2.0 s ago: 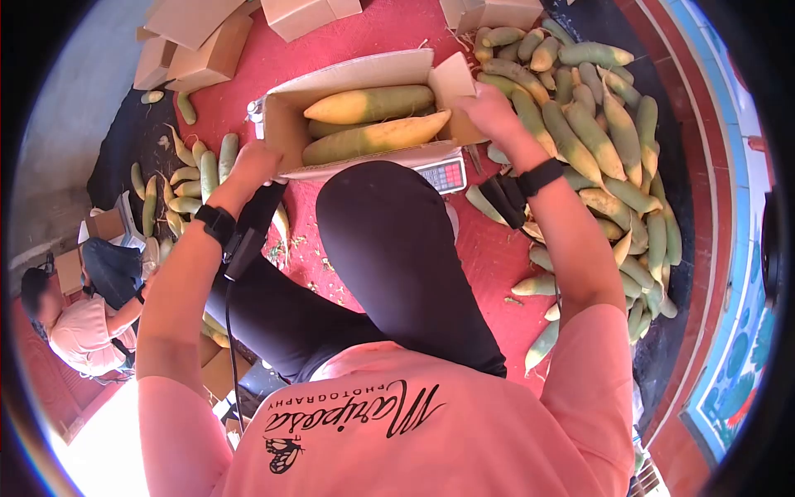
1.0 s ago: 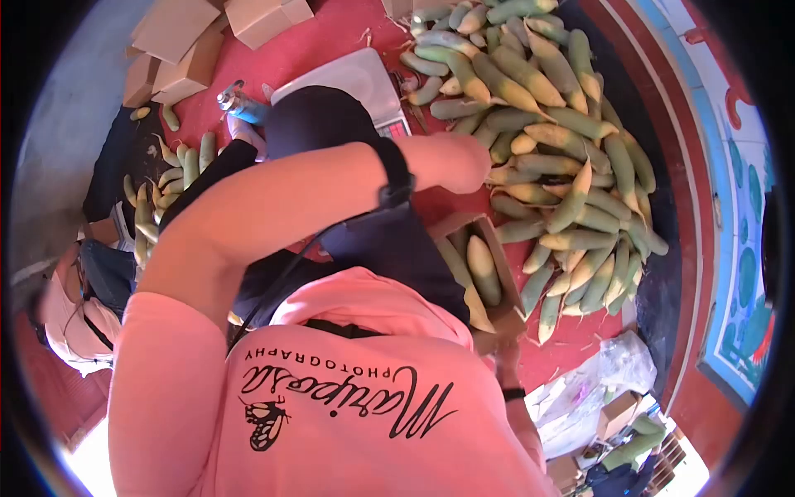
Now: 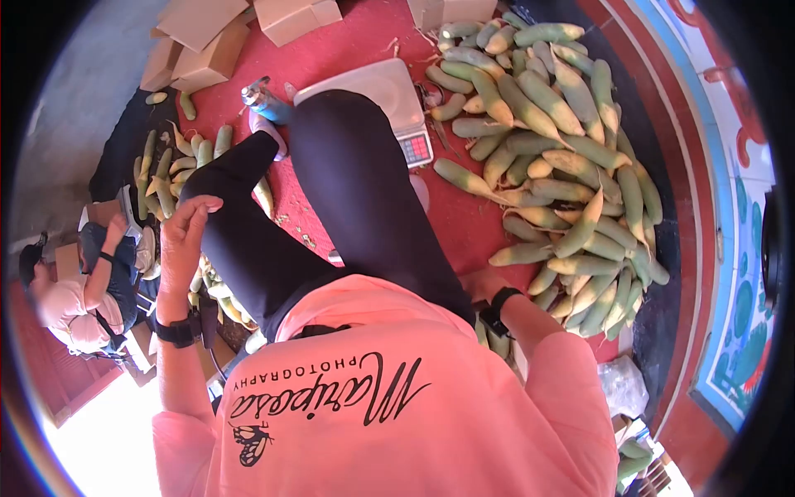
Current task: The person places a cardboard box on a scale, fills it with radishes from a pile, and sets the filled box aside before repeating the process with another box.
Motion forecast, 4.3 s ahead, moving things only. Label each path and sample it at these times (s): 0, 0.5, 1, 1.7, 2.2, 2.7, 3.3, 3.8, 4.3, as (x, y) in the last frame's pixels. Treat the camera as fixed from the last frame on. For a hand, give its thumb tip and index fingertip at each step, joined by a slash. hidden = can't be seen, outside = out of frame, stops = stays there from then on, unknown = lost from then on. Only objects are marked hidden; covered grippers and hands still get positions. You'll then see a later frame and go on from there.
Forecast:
cardboard box of radishes: (497, 342) (483, 389) hidden hidden hidden hidden hidden hidden hidden
green radish with yellow tip: (532, 316) (532, 316) (534, 304) (517, 307) (523, 253) (626, 118) (585, 67) stops
left hand: (205, 207)/(216, 203) (238, 205)/(250, 203) (205, 210)/(216, 205) (513, 492)/(529, 487) outside/(538, 469) (281, 252)/(272, 244) (189, 181)/(177, 159) stops
right hand: (461, 297)/(463, 291) (487, 369)/(492, 364) (510, 308)/(520, 320) (511, 298)/(498, 300) (540, 258)/(525, 262) (633, 136)/(625, 136) (569, 73)/(574, 76) outside outside

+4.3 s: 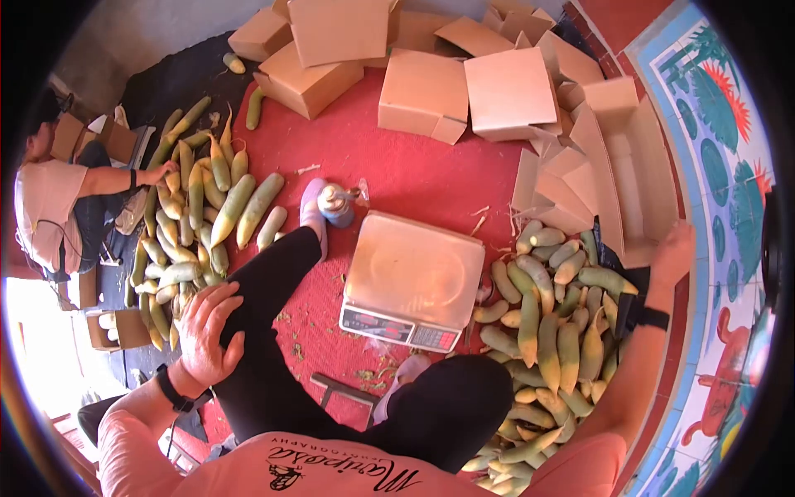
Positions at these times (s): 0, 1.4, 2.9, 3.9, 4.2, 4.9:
open cardboard box: (627, 174) (405, 281) stops
green and yellow radish: (569, 357) (569, 357) (486, 312) (403, 276) stops
left hand: (239, 335)/(236, 300) (245, 340)/(248, 314) (245, 341)/(248, 317) (246, 339)/(249, 317) (254, 337)/(257, 316) (264, 341)/(268, 317)
right hand: (675, 227)/(677, 223) (549, 350)/(553, 346) (503, 379)/(521, 335) (482, 354)/(489, 353) (474, 337)/(481, 339) (509, 354)/(530, 321)

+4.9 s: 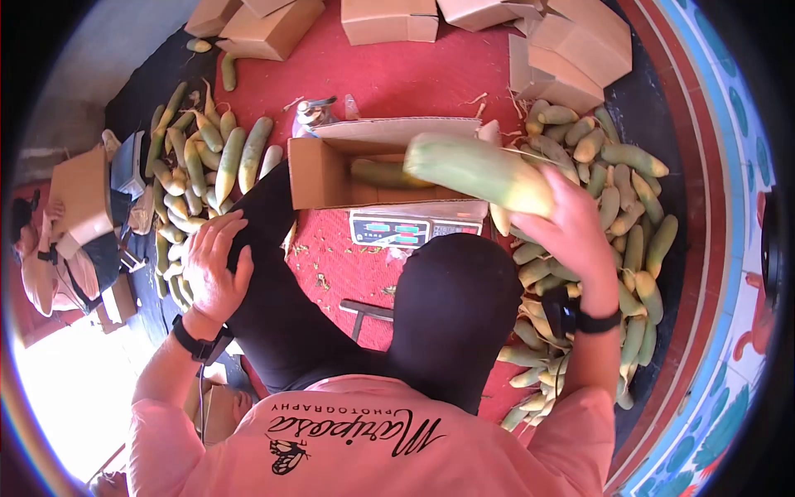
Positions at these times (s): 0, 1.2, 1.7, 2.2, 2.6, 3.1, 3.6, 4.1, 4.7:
thick green and yellow radish: (479, 173) (417, 189) stops
long pale green radish: (499, 215) hidden (570, 163) (362, 157) stops
fat radish with curved root: (537, 210) (537, 210) (537, 210) (537, 210) (537, 210) (537, 212) (447, 172) (422, 160) (414, 155)
right hand: (518, 212)/(537, 172) (493, 213)/(504, 193) (590, 202)/(591, 180) (469, 148)/(466, 130) (528, 210)/(540, 205) (536, 220)/(544, 205) (473, 200)/(441, 151) (459, 182)/(450, 158) (529, 307)/(528, 300)

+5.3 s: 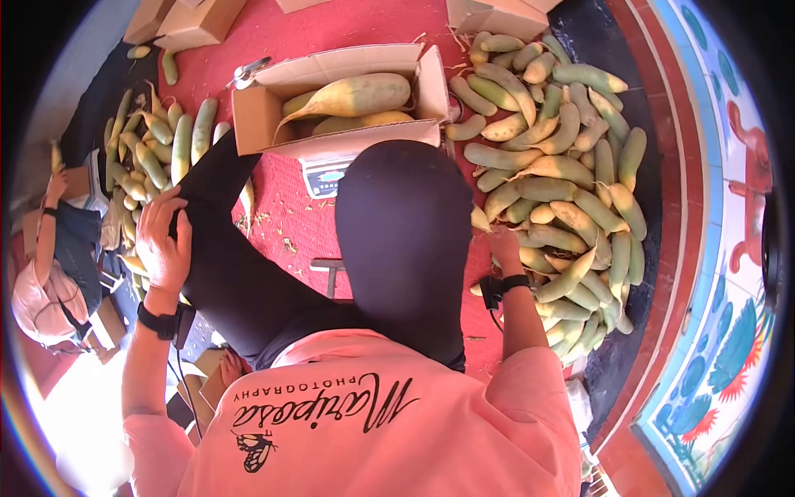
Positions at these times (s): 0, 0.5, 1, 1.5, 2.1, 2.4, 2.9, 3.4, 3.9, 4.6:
green radish with long root: (479, 219) (459, 203) (418, 169) (334, 110) (325, 118) (325, 123) (330, 125) (344, 120) stops
left hand: (179, 211)/(180, 202) (184, 209)/(185, 200) (186, 209)/(184, 199) (175, 219)/(173, 210) (175, 217)/(174, 208) (174, 216)/(175, 206) (174, 218)/(171, 209) stops
right hand: (491, 231)/(494, 228) (457, 223)/(470, 203) (483, 218)/(488, 205) (384, 107)/(364, 82) (368, 106)/(357, 94) (354, 124)/(352, 105) (362, 124)/(355, 109) (368, 77)/(374, 69) (500, 216)/(502, 220) (479, 251)/(482, 255)

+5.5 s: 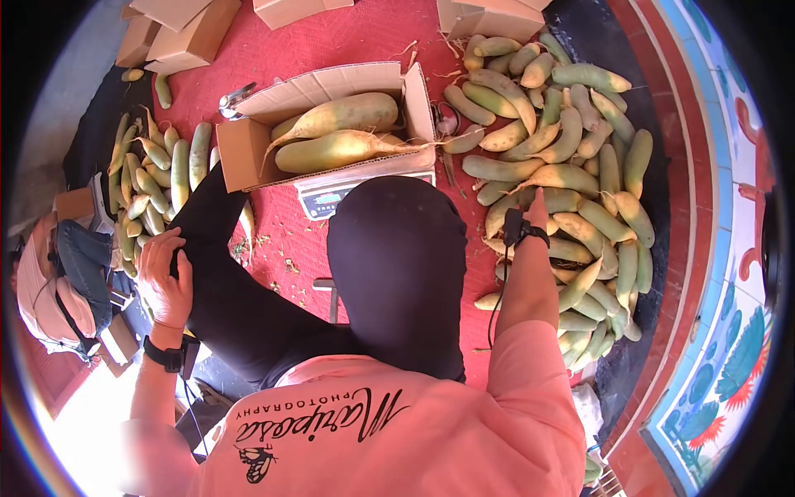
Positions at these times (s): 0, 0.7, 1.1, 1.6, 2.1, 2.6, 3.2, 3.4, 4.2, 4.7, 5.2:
fat radish with curved root: (348, 114) (348, 114) (348, 114) (348, 114) (348, 114) (348, 114) (348, 114) (337, 118) (340, 107) (331, 115) (343, 103)
green radish with pale tip: hidden (497, 226) (543, 135) (553, 159) (560, 177) (565, 191) hidden hidden (451, 184) stops
left hand: (178, 253)/(179, 243) (175, 256)/(174, 248) (167, 263)/(165, 254) (165, 265)/(165, 259) (169, 262)/(167, 254) (166, 265)/(163, 257) (221, 167)/(222, 165) (254, 163)/(257, 165) (252, 142)/(248, 151) (256, 146)/(253, 156) (245, 148)/(237, 144)
right hand: (535, 187)/(531, 196) (497, 237)/(490, 238) (541, 195)/(526, 179) (463, 284)/(471, 285) (502, 250)/(497, 252) (574, 214)/(567, 210) (373, 124)/(372, 93) (345, 125)/(336, 99) (362, 148)/(328, 91) (357, 142)/(326, 106) (505, 177)/(515, 173)

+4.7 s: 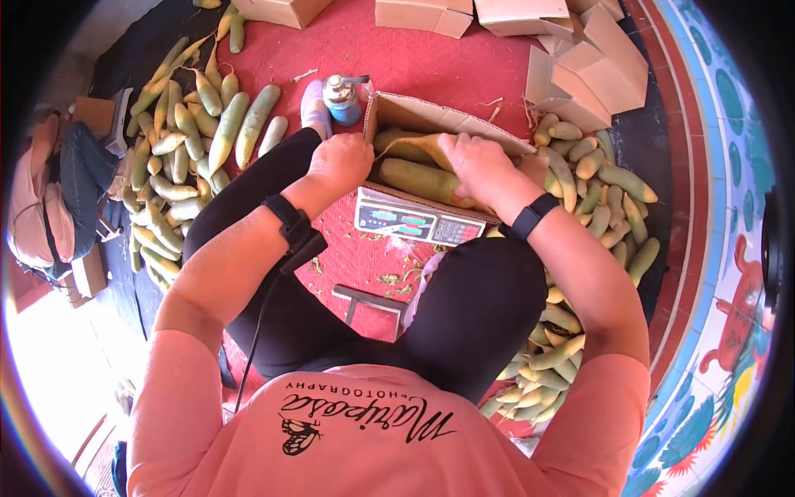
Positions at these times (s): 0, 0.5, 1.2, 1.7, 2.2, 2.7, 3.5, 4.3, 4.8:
fat radish with curved root: (441, 149) (458, 144) stops
dark green and yellow radish: (579, 274) (579, 274) (556, 252) (445, 158) (436, 143) stops
left hand: (367, 147)/(355, 153) (356, 144)/(341, 134) (354, 148)/(342, 114) (375, 143)/(350, 105) (380, 146)/(356, 103) (376, 150)/(352, 109) (366, 144)/(345, 105) (361, 145)/(356, 111) (353, 155)/(351, 144)
right hand: (465, 188)/(454, 145) (548, 251)/(554, 249) (545, 270)/(552, 258) (491, 187)/(478, 139) (476, 177)/(474, 143) (473, 176)/(479, 142) (566, 223)/(568, 214) (531, 184)/(537, 181) (523, 194)/(522, 194)

